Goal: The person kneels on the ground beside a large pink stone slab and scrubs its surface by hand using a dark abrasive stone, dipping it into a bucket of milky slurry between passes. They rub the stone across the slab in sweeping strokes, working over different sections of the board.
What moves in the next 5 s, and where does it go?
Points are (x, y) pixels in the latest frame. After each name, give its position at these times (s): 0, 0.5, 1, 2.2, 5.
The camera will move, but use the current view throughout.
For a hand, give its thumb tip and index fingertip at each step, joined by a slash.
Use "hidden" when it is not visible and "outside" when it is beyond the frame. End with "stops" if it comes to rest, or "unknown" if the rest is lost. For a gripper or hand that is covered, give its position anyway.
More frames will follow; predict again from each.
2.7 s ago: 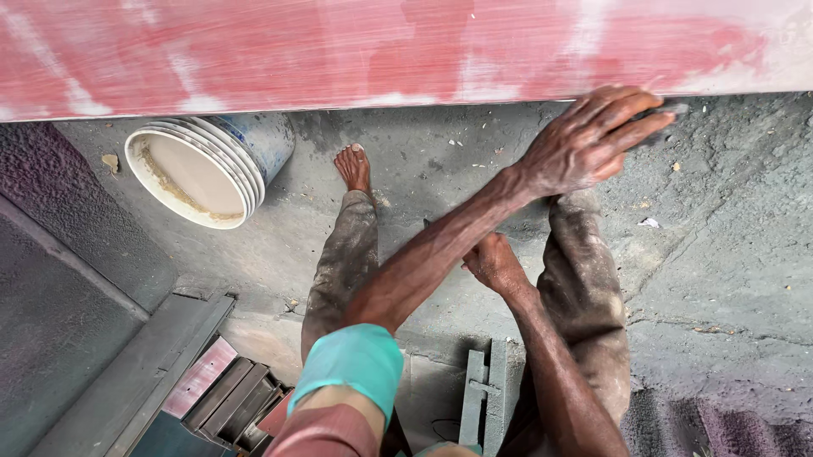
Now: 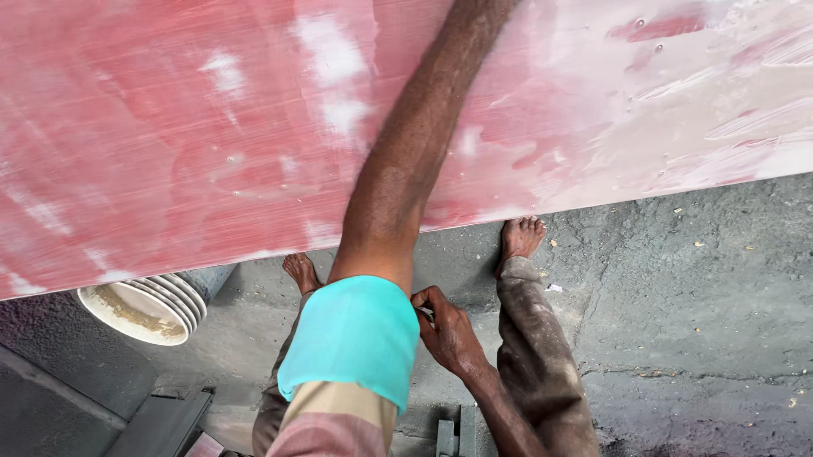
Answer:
small metal scraper blade: (423, 312) (409, 304) (402, 308) (397, 337) hidden
right hand: (417, 315)/(422, 306) (422, 317)/(429, 307) (428, 331)/(429, 317) (431, 368)/(440, 333) (443, 347)/(437, 315)

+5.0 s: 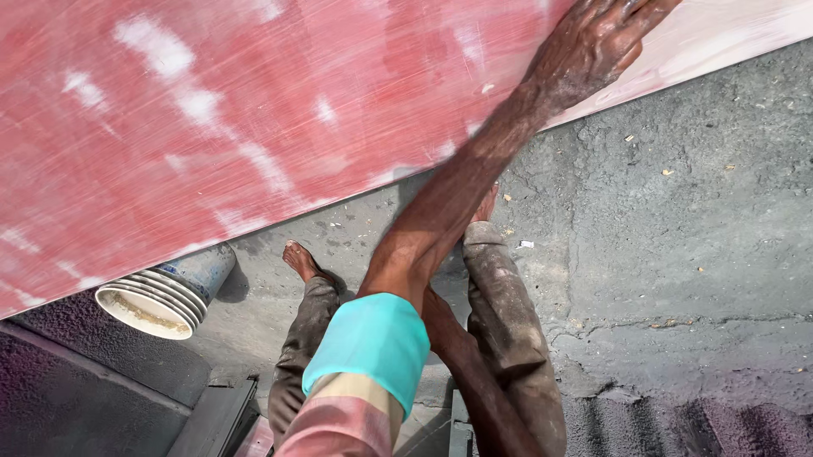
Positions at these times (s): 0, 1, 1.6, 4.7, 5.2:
dark abrasive scrubbing stone: hidden hidden (202, 315) hidden outside
small metal scraper blade: hidden hidden (405, 287) (630, 188) (633, 209)
left hand: (640, 32)/outside (613, 132)/(652, 115) (207, 311)/(191, 303) unknown
right hand: (398, 314)/(391, 284) (399, 321)/(398, 297) (403, 303)/(400, 279) (653, 239)/(639, 194) (652, 255)/(637, 213)

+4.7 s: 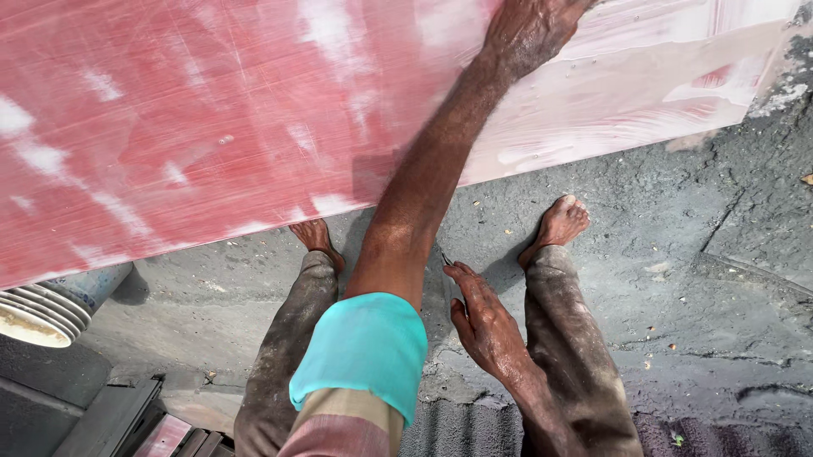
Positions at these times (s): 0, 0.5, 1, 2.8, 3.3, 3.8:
dark abrasive scrubbing stone: hidden (299, 80) (498, 97) (551, 74) (614, 70) (672, 67)
small metal scraper blade: (446, 260) (448, 276) (459, 279) (468, 312) (476, 290) (486, 286)
right hand: (457, 303)/(450, 267) (456, 315)/(450, 280) (467, 318)/(460, 283) (468, 336)/(464, 306) (470, 326)/(467, 295) (481, 326)/(480, 293)

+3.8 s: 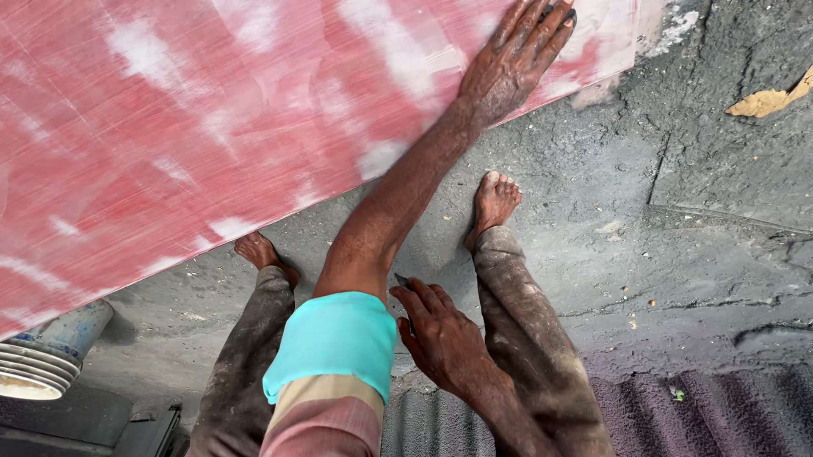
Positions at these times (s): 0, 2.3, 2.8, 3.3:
dark abrasive scrubbing stone: (558, 14) outside hidden hidden
small metal scraper blade: (403, 281) (405, 277) (424, 270) hidden
left hand: (539, 50)/(570, 12) outside unknown
right hand: (402, 322)/(398, 289) (403, 319)/(399, 282) (430, 321)/(426, 278) (431, 322)/(431, 283)

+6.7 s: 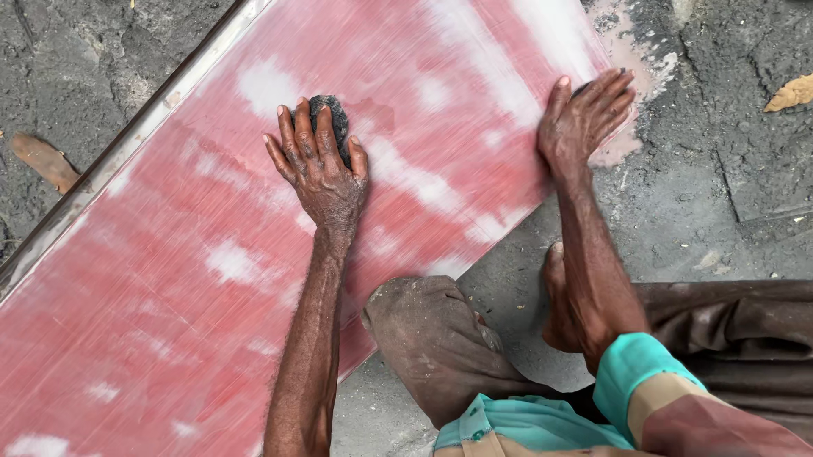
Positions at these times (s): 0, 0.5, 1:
small metal scraper blade: (581, 89) (595, 113) hidden
left hand: (347, 138)/(324, 108) (342, 134)/(319, 107) (337, 121)/(312, 89)
right hand: (552, 28)/(637, 10) (572, 57)/(648, 34) (547, 111)/(594, 76)

